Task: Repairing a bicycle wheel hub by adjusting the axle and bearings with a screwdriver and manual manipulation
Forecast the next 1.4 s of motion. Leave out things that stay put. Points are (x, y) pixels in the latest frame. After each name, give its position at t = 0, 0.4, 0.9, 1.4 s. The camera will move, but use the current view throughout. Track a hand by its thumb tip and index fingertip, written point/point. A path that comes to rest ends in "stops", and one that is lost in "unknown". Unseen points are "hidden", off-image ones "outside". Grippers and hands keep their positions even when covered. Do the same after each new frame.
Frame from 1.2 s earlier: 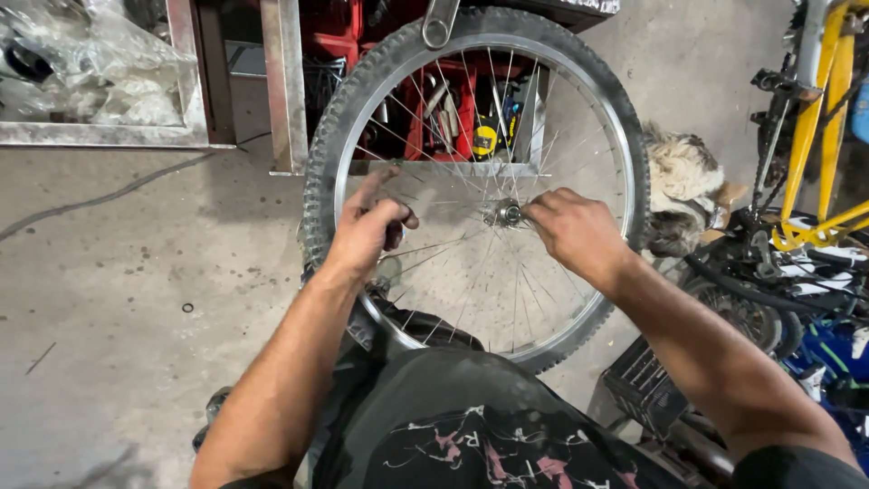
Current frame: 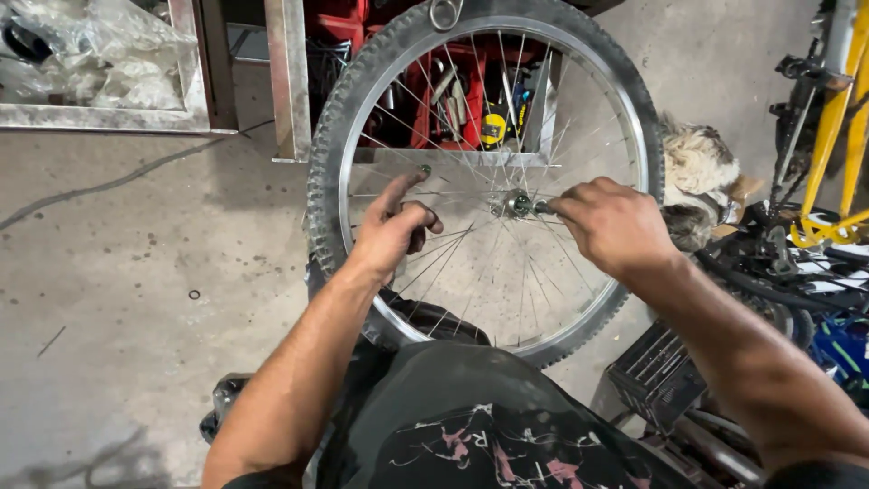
left hand: (425, 219)/(424, 177) (479, 246)/(487, 191) (499, 246)/(516, 208) (507, 254)/(519, 220)
right hand: (563, 215)/(562, 212) (576, 226)/(568, 224) (578, 211)/(568, 211) (584, 214)/(568, 218)

